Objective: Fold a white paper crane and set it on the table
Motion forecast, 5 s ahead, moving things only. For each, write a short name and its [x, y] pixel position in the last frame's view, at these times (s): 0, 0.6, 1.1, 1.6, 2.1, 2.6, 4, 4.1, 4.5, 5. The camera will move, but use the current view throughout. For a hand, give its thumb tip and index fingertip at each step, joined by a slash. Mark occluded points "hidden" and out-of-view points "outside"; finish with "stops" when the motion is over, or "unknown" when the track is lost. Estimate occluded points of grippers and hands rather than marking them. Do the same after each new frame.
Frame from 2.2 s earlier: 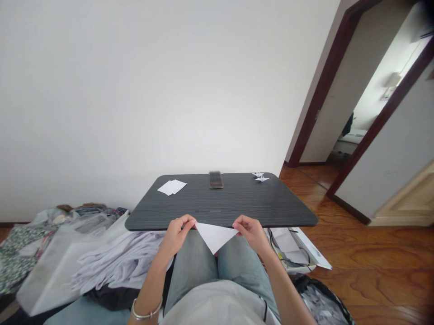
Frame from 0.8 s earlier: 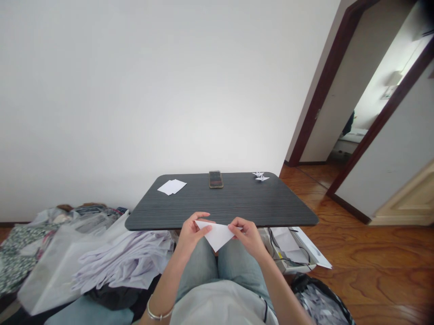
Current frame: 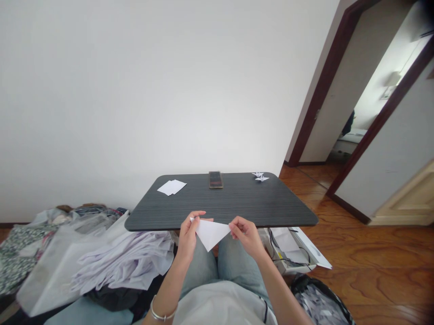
white square origami paper: [210, 233] [212, 230] [217, 234] [216, 233] [216, 228] [216, 230] [212, 232] [212, 232] [217, 232] [218, 226]
left hand: [201, 216]/[204, 214] [184, 212]/[190, 209] [216, 228]/[218, 233] [200, 223]/[202, 227] [189, 216]/[192, 222] [202, 230]/[206, 219] [198, 220]/[201, 222] [199, 220]/[201, 222] [203, 222]/[204, 224] [215, 228]/[212, 215]
right hand: [230, 224]/[232, 232] [232, 222]/[234, 231] [227, 227]/[228, 234] [233, 223]/[235, 231] [235, 221]/[237, 229] [234, 221]/[237, 229] [225, 234]/[222, 225] [225, 232]/[222, 226] [225, 226]/[229, 235] [228, 223]/[229, 232]

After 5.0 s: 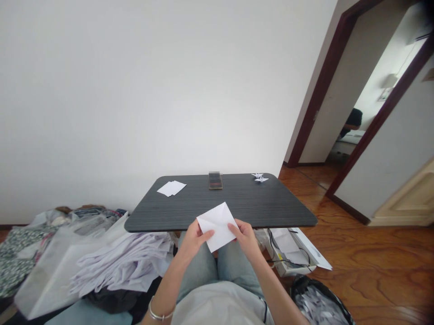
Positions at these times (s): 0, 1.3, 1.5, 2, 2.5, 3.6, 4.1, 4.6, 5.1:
white square origami paper: [218, 227] [219, 234] [220, 237] [216, 233] [221, 224] stops
left hand: [214, 229]/[212, 216] [218, 231]/[220, 225] [219, 234]/[221, 228] [214, 229]/[216, 221] [211, 235]/[213, 228] [220, 229]/[207, 209] [223, 230]/[209, 208] [221, 228]/[210, 209] [218, 226]/[211, 215]
right hand: [228, 224]/[228, 233] [224, 232]/[228, 231] [224, 233]/[229, 234] [226, 238]/[222, 236] [226, 235]/[225, 231] [227, 224]/[226, 226] stops

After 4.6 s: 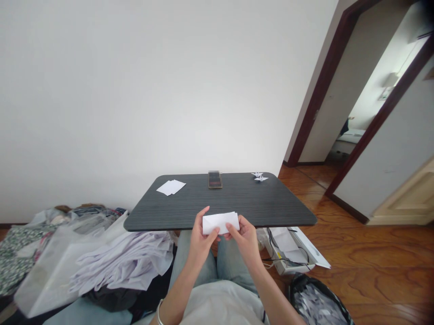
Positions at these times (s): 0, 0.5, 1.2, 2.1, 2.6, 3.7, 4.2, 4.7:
left hand: [221, 227]/[209, 208] [218, 225]/[211, 214] [222, 230]/[213, 212] [221, 228]/[213, 210] [224, 232]/[214, 211] [216, 227]/[211, 232] [225, 230]/[218, 220] [223, 229]/[213, 218]
right hand: [226, 223]/[229, 227] [225, 224]/[225, 225] [225, 224]/[228, 228] [225, 223]/[228, 227] [226, 224]/[229, 228] [230, 225]/[234, 230] [229, 226]/[234, 231] [233, 220]/[240, 216]

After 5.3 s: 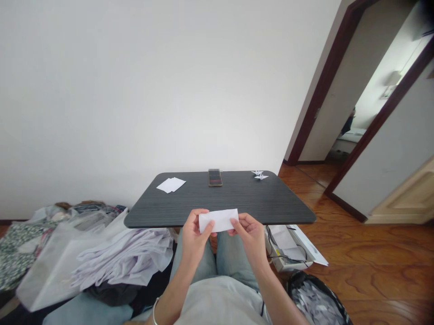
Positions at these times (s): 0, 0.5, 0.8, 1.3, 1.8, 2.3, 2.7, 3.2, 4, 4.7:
left hand: [215, 220]/[207, 213] [214, 221]/[209, 214] [215, 221]/[208, 214] [217, 223]/[208, 208] [218, 225]/[207, 208] [219, 226]/[206, 206] [216, 224]/[204, 205] [218, 226]/[208, 209] [221, 227]/[211, 212] [212, 224]/[204, 208]
right hand: [231, 219]/[232, 221] [230, 219]/[229, 227] [230, 220]/[229, 228] [230, 219]/[229, 227] [221, 226]/[221, 230] [220, 228]/[221, 233] [229, 224]/[232, 230] [226, 224]/[225, 227] [225, 222]/[225, 230] [229, 220]/[229, 227]

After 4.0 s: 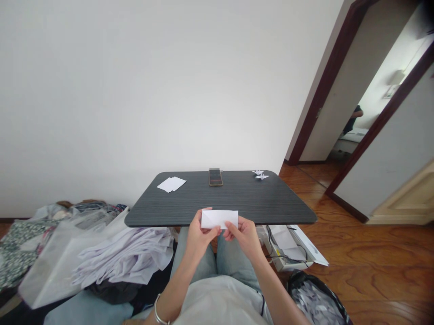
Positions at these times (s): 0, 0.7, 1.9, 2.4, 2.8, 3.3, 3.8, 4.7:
white square origami paper: [220, 219] [224, 216] [219, 220] [224, 215] [219, 220] [218, 219] [212, 214] [218, 221]
left hand: [221, 226]/[212, 211] [212, 223]/[204, 207] [220, 227]/[215, 215] [206, 222]/[201, 207] [215, 225]/[213, 230] [214, 224]/[211, 233] [209, 220]/[205, 229] [210, 220]/[210, 221]
right hand: [225, 221]/[225, 229] [229, 219]/[229, 226] [225, 221]/[225, 229] [229, 218]/[229, 226] [222, 226]/[223, 230] [223, 229]/[225, 233] [232, 223]/[234, 227] [236, 216]/[235, 225]

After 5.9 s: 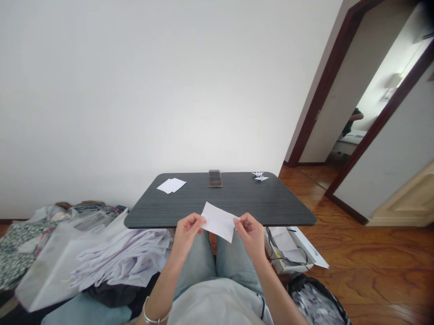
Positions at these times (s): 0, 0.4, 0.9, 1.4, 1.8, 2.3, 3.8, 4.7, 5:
white square origami paper: [219, 222] [217, 220] [213, 222] [219, 231] [221, 225] [220, 223] [222, 227] [224, 231] [224, 232]
left hand: [205, 218]/[205, 225] [205, 218]/[202, 216] [201, 218]/[200, 216] [204, 220]/[204, 216] [208, 228]/[214, 226] [208, 226]/[211, 226] [218, 240]/[216, 233] [213, 237]/[213, 230] [215, 239]/[212, 235]
right hand: [235, 219]/[239, 227] [235, 218]/[240, 227] [226, 225]/[232, 232] [227, 224]/[230, 231] [230, 221]/[229, 225] [230, 231]/[228, 222] [226, 238]/[225, 234] [231, 238]/[230, 233] [231, 238]/[229, 235]

